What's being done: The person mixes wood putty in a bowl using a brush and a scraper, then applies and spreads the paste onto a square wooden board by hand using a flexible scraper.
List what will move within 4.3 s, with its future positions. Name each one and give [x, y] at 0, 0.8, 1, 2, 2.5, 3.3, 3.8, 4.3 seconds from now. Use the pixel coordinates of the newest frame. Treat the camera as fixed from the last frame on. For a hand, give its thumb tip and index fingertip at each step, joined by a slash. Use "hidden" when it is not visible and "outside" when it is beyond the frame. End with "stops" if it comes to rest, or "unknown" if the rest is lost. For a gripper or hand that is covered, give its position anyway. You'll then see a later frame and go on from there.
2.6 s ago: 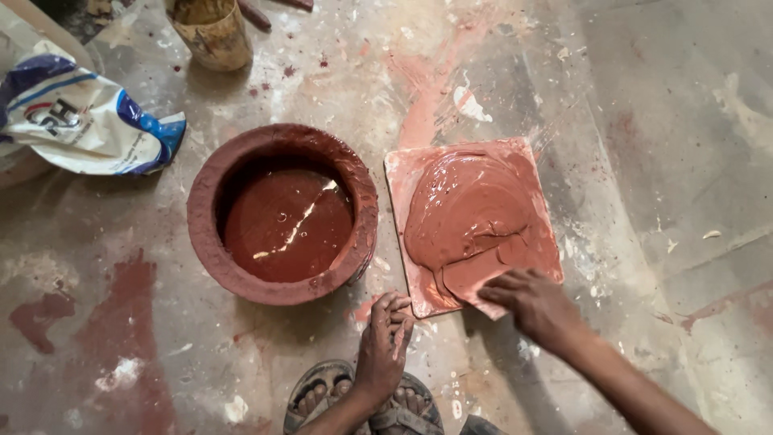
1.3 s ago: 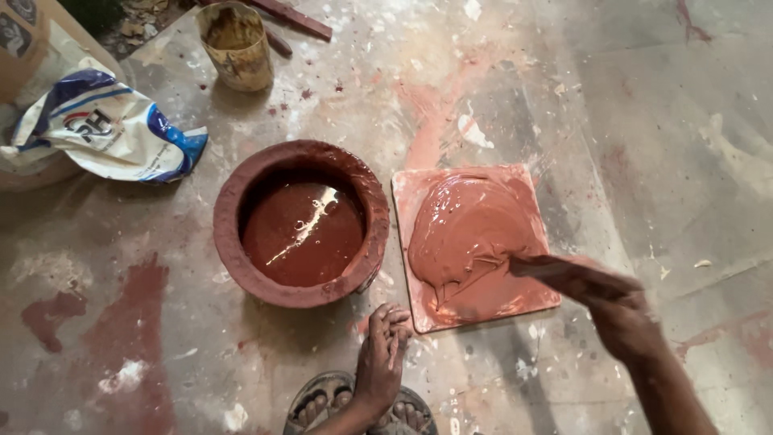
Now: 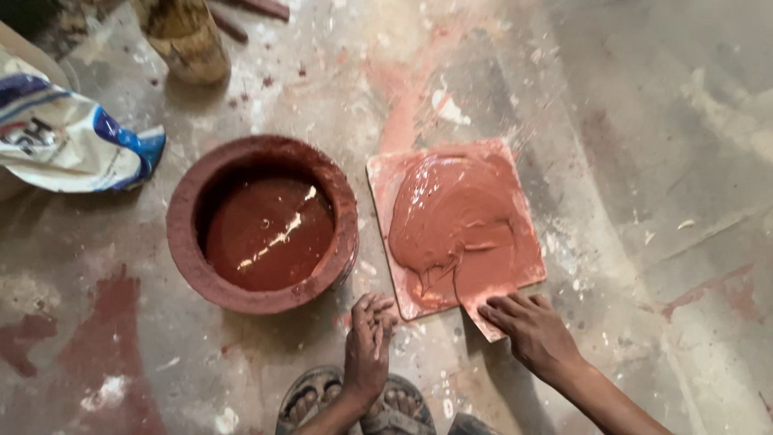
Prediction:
flat putty-coated scraper: [488, 308] [349, 237] [379, 233] [419, 190] [517, 233] [490, 299] [434, 169] [414, 274]
left hand: [387, 316]/[377, 293] [386, 326]/[372, 302] [386, 324]/[371, 301] [390, 326]/[376, 298] [390, 321]/[378, 298] [391, 327]/[375, 298] [394, 335]/[377, 301] [384, 326]/[369, 297]
right hand: [510, 323]/[483, 303] [377, 239]/[324, 245] [399, 241]/[369, 256] [433, 171]/[407, 180] [511, 228]/[508, 227] [508, 327]/[490, 299] [448, 177]/[426, 162] [425, 292]/[434, 291]

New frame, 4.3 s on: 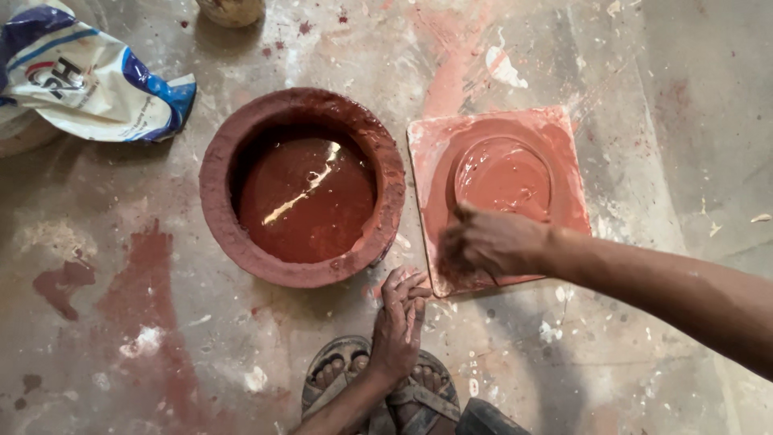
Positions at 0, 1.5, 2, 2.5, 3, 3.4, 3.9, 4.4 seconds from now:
flat putty-coated scraper: [454, 248] [535, 243] [548, 254] [597, 254] [520, 289] [582, 214] [411, 192] [561, 145]
right hand: [466, 267]/[475, 266] [550, 274]/[536, 247] [571, 268]/[551, 248] [599, 267]/[584, 242] [540, 309]/[517, 284] [576, 225]/[544, 189] [448, 199]/[382, 209] [592, 153]/[549, 141]

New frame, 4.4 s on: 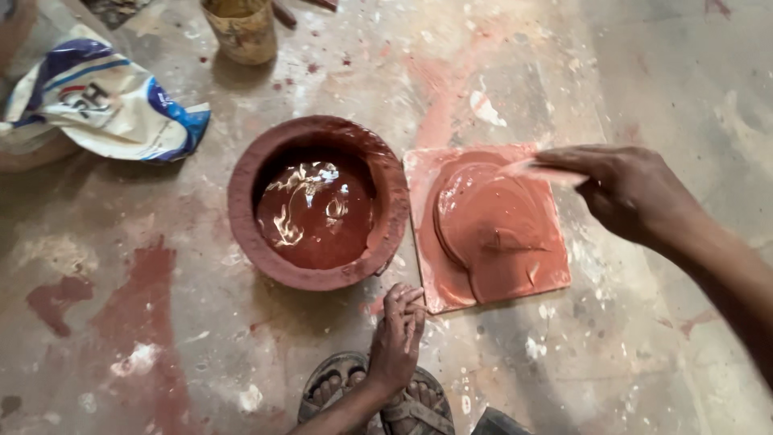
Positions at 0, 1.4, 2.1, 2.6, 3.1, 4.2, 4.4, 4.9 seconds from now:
flat putty-coated scraper: [546, 170] [522, 245] [569, 248] [521, 291] [585, 237] [542, 174] [387, 209] [523, 165]
right hand: [573, 178]/[536, 167] [540, 264]/[520, 242] [584, 259]/[566, 241] [549, 304]/[523, 283] [597, 253]/[580, 233] [536, 198]/[492, 191] [415, 203]/[368, 209] [537, 157]/[488, 161]

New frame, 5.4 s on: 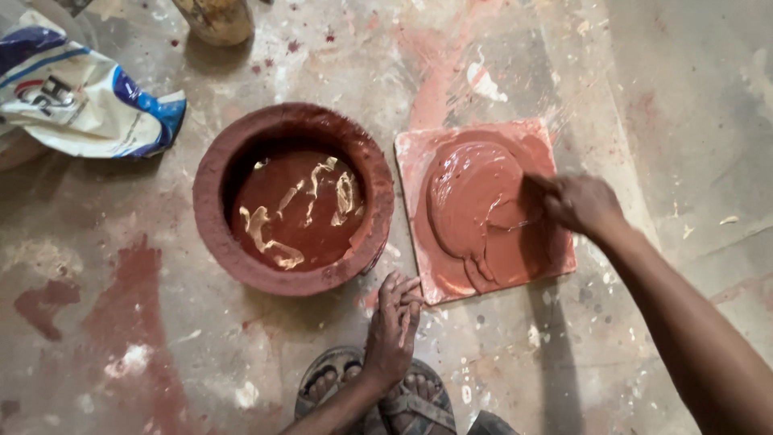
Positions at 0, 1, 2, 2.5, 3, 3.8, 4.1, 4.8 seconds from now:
flat putty-coated scraper: [539, 193] [508, 265] [561, 226] [510, 291] [569, 190] [463, 234] [566, 159] [491, 244]
right hand: [549, 200]/[533, 182] [535, 270]/[510, 254] [584, 235]/[563, 217] [539, 307]/[512, 284] [557, 205]/[508, 186] [487, 188]/[432, 225] [570, 172]/[550, 153] [492, 243]/[492, 252]

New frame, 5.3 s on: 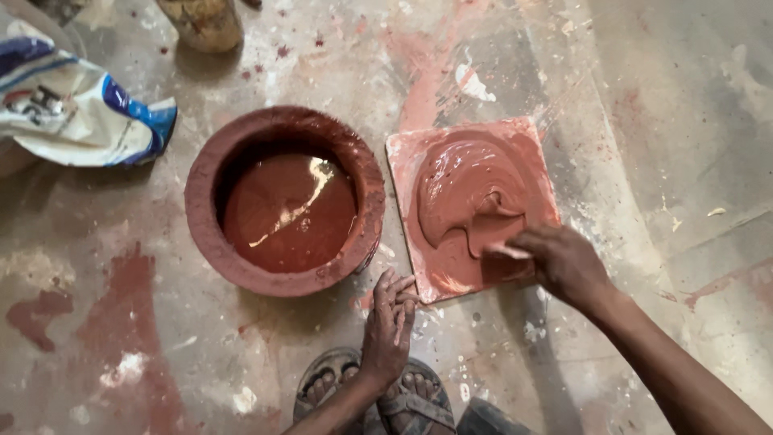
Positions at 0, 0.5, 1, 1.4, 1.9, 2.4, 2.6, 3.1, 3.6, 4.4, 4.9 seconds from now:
flat putty-coated scraper: [507, 250] [541, 251] [576, 236] [536, 179] [397, 225] [512, 134] [497, 164] [520, 221] [510, 244] [569, 216] [561, 187]
right hand: [529, 254]/[509, 237] [552, 266]/[529, 249] [586, 244]/[554, 231] [541, 194]/[486, 192] [437, 227]/[365, 233] [527, 143]/[497, 128] [520, 170]/[496, 149] [526, 220]/[520, 224] [528, 230]/[500, 227] [600, 228]/[578, 213] [568, 198]/[541, 186]

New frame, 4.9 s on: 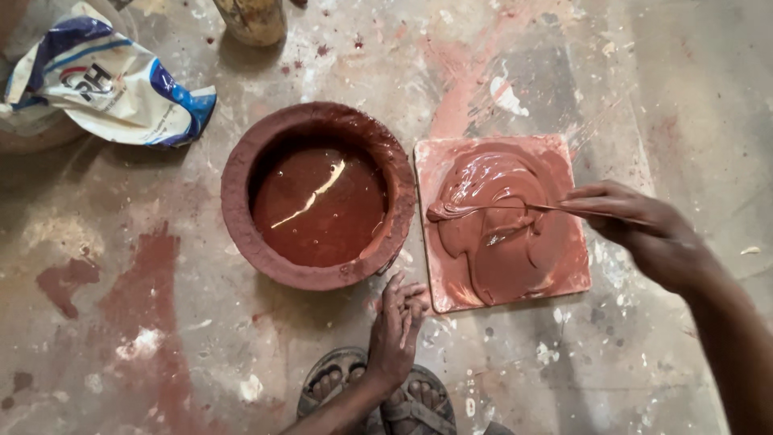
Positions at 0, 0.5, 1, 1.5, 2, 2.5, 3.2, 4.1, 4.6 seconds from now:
flat putty-coated scraper: [586, 213] [531, 303] [443, 187] [482, 283] [476, 267] [489, 182] [515, 273] [526, 296] [604, 301]
right hand: [592, 224]/[565, 209] [557, 316]/[524, 293] [448, 200]/[435, 180] [511, 294]/[470, 299] [503, 275]/[476, 272] [498, 177]/[480, 170] [515, 275]/[514, 275] [554, 305]/[544, 291] [613, 299]/[607, 299]

